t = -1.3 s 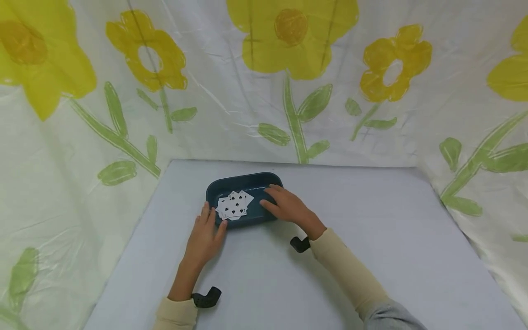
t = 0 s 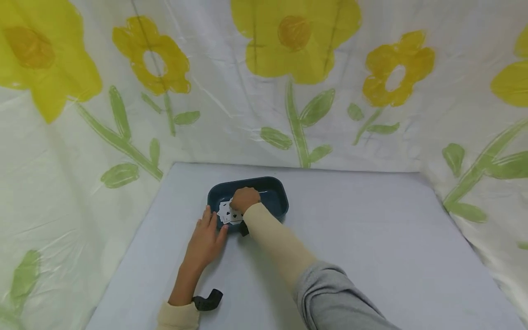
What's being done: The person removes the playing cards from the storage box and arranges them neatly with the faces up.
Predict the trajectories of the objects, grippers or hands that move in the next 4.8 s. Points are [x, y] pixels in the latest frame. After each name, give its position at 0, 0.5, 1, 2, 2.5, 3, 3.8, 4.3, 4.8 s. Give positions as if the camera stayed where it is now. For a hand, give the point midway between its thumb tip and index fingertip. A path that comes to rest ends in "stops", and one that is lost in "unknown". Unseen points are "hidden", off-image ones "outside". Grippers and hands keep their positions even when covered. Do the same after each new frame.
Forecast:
five of spades card: [237, 213] [235, 217] [238, 211] [274, 195] [296, 196] [307, 203] stops
right hand: [234, 206] [231, 209] [235, 204] [273, 194] [296, 196] [307, 203] [310, 200] stops

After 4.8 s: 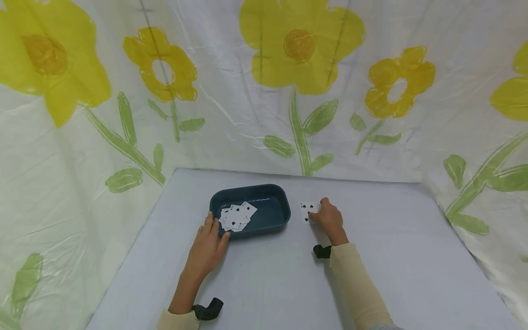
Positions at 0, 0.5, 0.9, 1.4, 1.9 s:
right hand: [314, 211] [314, 209] [309, 201] [284, 188] [261, 194]

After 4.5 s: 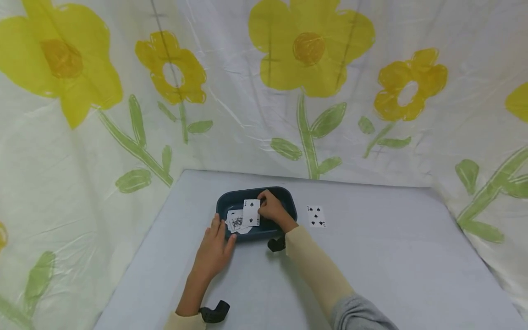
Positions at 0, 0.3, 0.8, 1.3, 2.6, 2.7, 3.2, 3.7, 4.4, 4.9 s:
two of spades card: [252, 213] [254, 214] [260, 212] [268, 208] [310, 210] [313, 210] [328, 214] [335, 215] [340, 218] [339, 218]
right hand: [256, 205] [257, 206] [263, 205] [271, 200] [314, 202] [317, 203] [332, 207] [339, 208] [343, 211] [344, 213]

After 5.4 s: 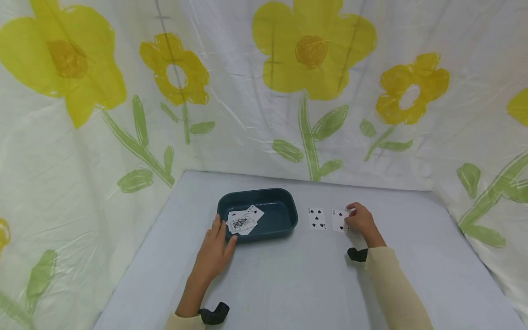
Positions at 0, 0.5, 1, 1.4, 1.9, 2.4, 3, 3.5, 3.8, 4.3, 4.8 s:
right hand: [345, 215] [343, 213] [333, 206] [317, 199] [294, 194] [284, 194] [270, 197] [250, 206] [243, 216] [240, 222] [241, 222]

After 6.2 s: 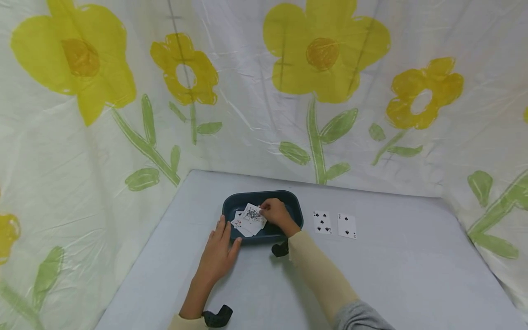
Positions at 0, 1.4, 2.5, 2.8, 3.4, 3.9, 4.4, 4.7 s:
black-and-white joker card: [254, 214] [271, 208] [306, 202] [320, 205] [347, 217] [361, 225] [373, 230] [374, 231]
right hand: [257, 212] [275, 204] [310, 200] [325, 205] [352, 217] [367, 227] [379, 232] [380, 232]

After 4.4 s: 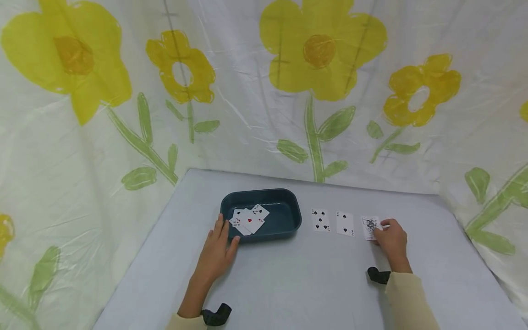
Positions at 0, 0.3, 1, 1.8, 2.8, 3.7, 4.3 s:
right hand: [377, 229] [378, 230] [376, 228] [375, 226] [336, 205] [302, 194] [278, 195]

